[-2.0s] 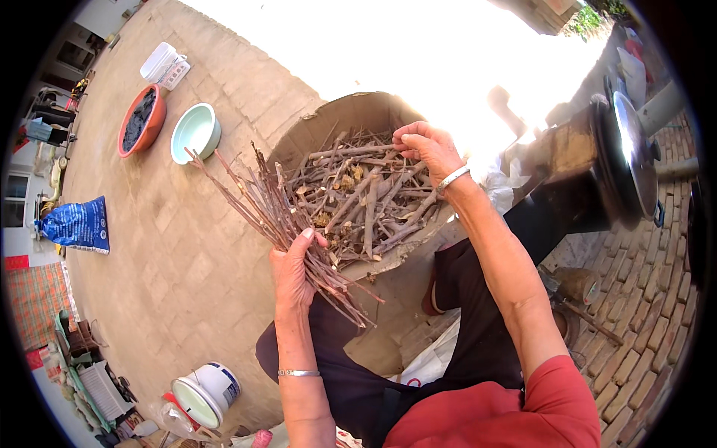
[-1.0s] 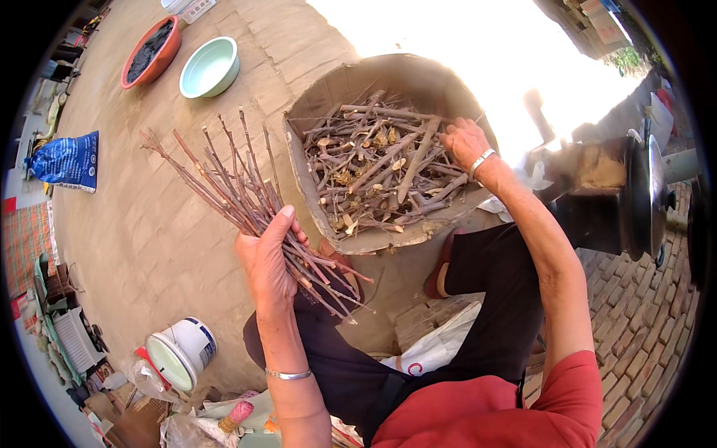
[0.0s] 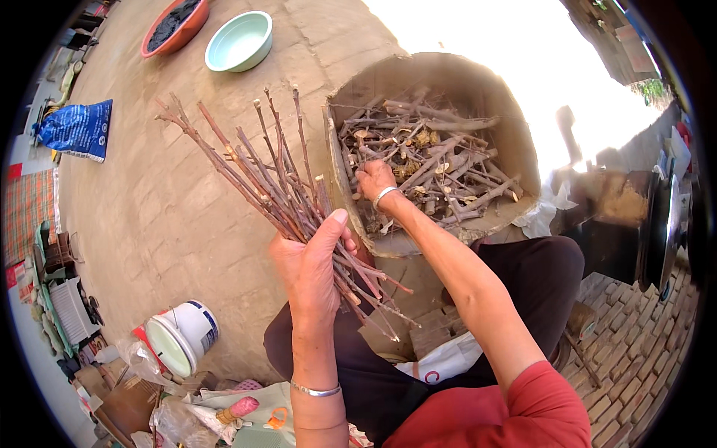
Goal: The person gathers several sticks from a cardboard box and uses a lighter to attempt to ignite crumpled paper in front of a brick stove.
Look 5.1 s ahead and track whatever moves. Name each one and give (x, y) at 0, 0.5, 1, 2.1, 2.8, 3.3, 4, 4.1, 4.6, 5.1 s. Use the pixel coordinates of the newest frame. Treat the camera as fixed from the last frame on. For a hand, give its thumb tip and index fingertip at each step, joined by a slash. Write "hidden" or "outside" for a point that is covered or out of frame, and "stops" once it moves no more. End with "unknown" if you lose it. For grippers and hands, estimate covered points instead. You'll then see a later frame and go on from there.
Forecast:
bundle of thin twigs: (300, 217) (306, 219) (344, 203) (375, 193) (411, 223) (426, 235) (426, 220) (422, 216) (425, 203) (437, 208)
left hand: (338, 211)/(334, 218) (342, 206)/(339, 211) (382, 198)/(380, 181) (409, 210)/(412, 188) (447, 260)/(439, 244) (444, 297)/(446, 268) (453, 254)/(451, 223) (454, 248)/(450, 215) (437, 240)/(422, 223) (457, 237)/(439, 201)
right hand: (359, 172)/(362, 180) (430, 145)/(421, 148) (517, 82)/(503, 80) (500, 138)/(490, 132) (490, 232)/(482, 208) (569, 194)/(553, 198) (483, 178)/(461, 161) (478, 181)/(459, 160) (410, 227)/(438, 183) (434, 213)/(435, 188)

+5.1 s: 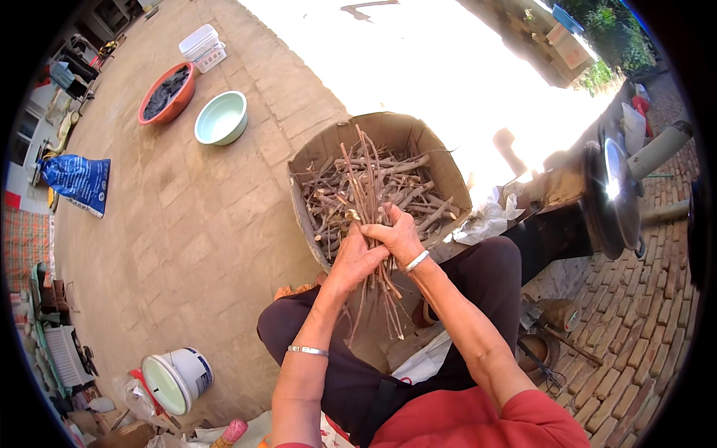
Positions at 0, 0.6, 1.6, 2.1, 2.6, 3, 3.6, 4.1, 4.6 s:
bundle of thin twigs: (371, 224) (365, 229) (369, 227) (376, 236) (375, 238) (363, 232) (346, 229) (305, 234) (281, 241)
left hand: (389, 243)/(375, 221) (388, 247)/(382, 226) (392, 252)/(392, 229) (396, 259)/(397, 243) (388, 252)/(389, 238) (385, 250)/(382, 232) (372, 235)/(369, 222) (327, 229)/(320, 224) (295, 228)/(290, 229)
right hand: (366, 226)/(369, 211) (366, 261)/(366, 218) (394, 268)/(393, 225) (381, 192)/(361, 170) (379, 202)/(387, 198) (402, 227)/(403, 227) (379, 238)/(375, 233) (387, 242)/(377, 236) (397, 213)/(403, 212)

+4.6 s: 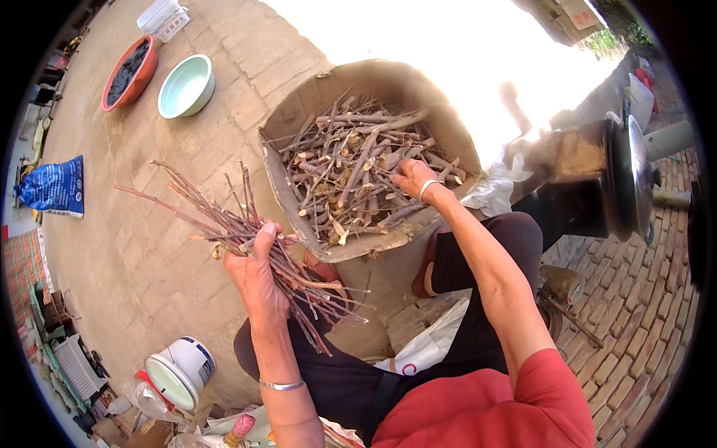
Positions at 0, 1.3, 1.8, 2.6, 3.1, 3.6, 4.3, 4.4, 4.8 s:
bundle of thin twigs: (253, 241) (313, 219) (307, 215) (317, 212) (285, 228) (278, 230) (288, 230) stops
long forked twig: hidden (400, 130) (327, 153) hidden hidden hidden hidden hidden hidden
grey-brown stick: hidden hidden hidden hidden hidden hidden (314, 191) (309, 208) hidden
left hand: (267, 223)/(262, 223) (339, 207)/(330, 200) (326, 203)/(317, 192) (349, 208)/(341, 203) (306, 217)/(294, 208) (303, 223)/(290, 216) (310, 217)/(302, 201) (309, 219)/(301, 198) (313, 222)/(299, 200)
right hand: (392, 177)/(399, 175) (426, 178)/(432, 193) (369, 221)/(384, 216) (355, 249)/(358, 227) (407, 198)/(404, 193) (390, 202)/(398, 198) (365, 224)/(380, 231) (350, 238)/(364, 248) (337, 248)/(356, 251)

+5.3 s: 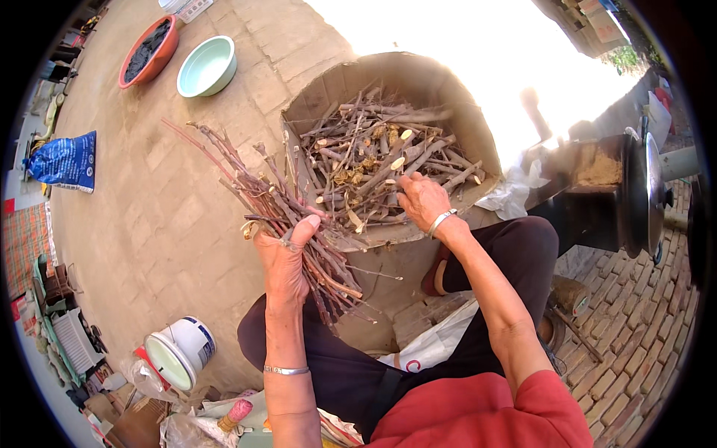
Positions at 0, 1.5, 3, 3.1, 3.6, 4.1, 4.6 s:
bundle of thin twigs: (283, 222) (301, 214) (338, 201) (338, 204) (349, 200) (346, 197) (297, 196)
left hand: (315, 217)/(301, 202) (328, 208)/(317, 197) (369, 194)/(360, 169) (368, 194)/(359, 169) (369, 193)/(361, 178) (370, 211)/(358, 182) (309, 191)/(299, 169)
right hand: (402, 193)/(405, 190) (439, 172)/(444, 175) (374, 237)/(381, 190) (375, 240)/(384, 190) (357, 252)/(381, 179) (360, 254)/(374, 174) (347, 256)/(360, 166)

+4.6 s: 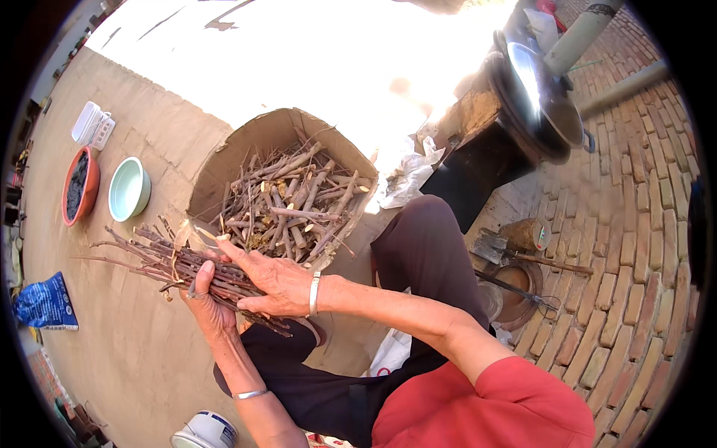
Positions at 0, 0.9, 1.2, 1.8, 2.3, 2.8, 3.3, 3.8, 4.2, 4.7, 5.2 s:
bundle of thin twigs: (199, 272) (229, 328) (216, 312) (218, 311) (217, 307) (217, 310) (220, 314) (214, 307) stops
crumpled orange paper: (240, 329) (240, 329) (240, 329) (240, 329) (240, 329) (240, 329) (240, 329) (240, 329) (254, 322) (248, 327) (158, 313)
left hand: (207, 265)/(198, 253) (242, 328)/(240, 331) (227, 317)/(224, 319) (232, 323)/(216, 321) (230, 323)/(212, 316) (229, 322)/(213, 314) (235, 327)/(214, 315) (271, 339)/(237, 328) (281, 329)/(250, 323) (263, 326)/(247, 325) (162, 318)/(143, 308)
right hand: (251, 302)/(228, 235) (442, 179)/(442, 179) (451, 178)/(451, 180) (446, 177)/(447, 179) (444, 178)/(446, 180) (444, 179)/(446, 182) (443, 178)/(445, 181) (447, 177)/(446, 180) (441, 182)/(442, 184) (418, 193)/(419, 191) (359, 242)/(358, 192)

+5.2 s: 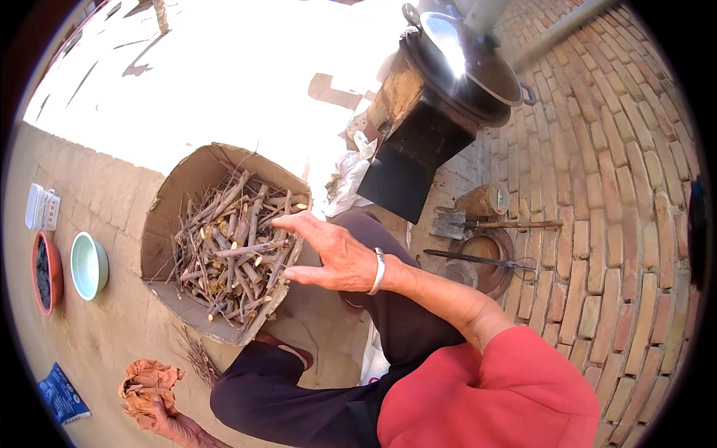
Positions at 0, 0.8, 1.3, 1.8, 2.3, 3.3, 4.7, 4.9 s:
crumpled orange paper: (149, 388) (421, 189) (439, 181) (440, 184) (441, 188) (457, 195) (414, 170) (417, 168)
left hand: (156, 388)/(138, 383) (415, 201)/(377, 168) (427, 194)/(410, 173) (420, 191)/(393, 164) (413, 198)/(396, 168) (431, 208)/(420, 170) (390, 182)/(375, 163) (389, 181)/(374, 163)
right hand: (299, 274)/(284, 222) (394, 238)/(413, 158) (415, 212)/(416, 182) (436, 203)/(432, 181) (460, 184)/(453, 171) (455, 186)/(449, 187) (410, 221)/(401, 207) (415, 220)/(416, 206)

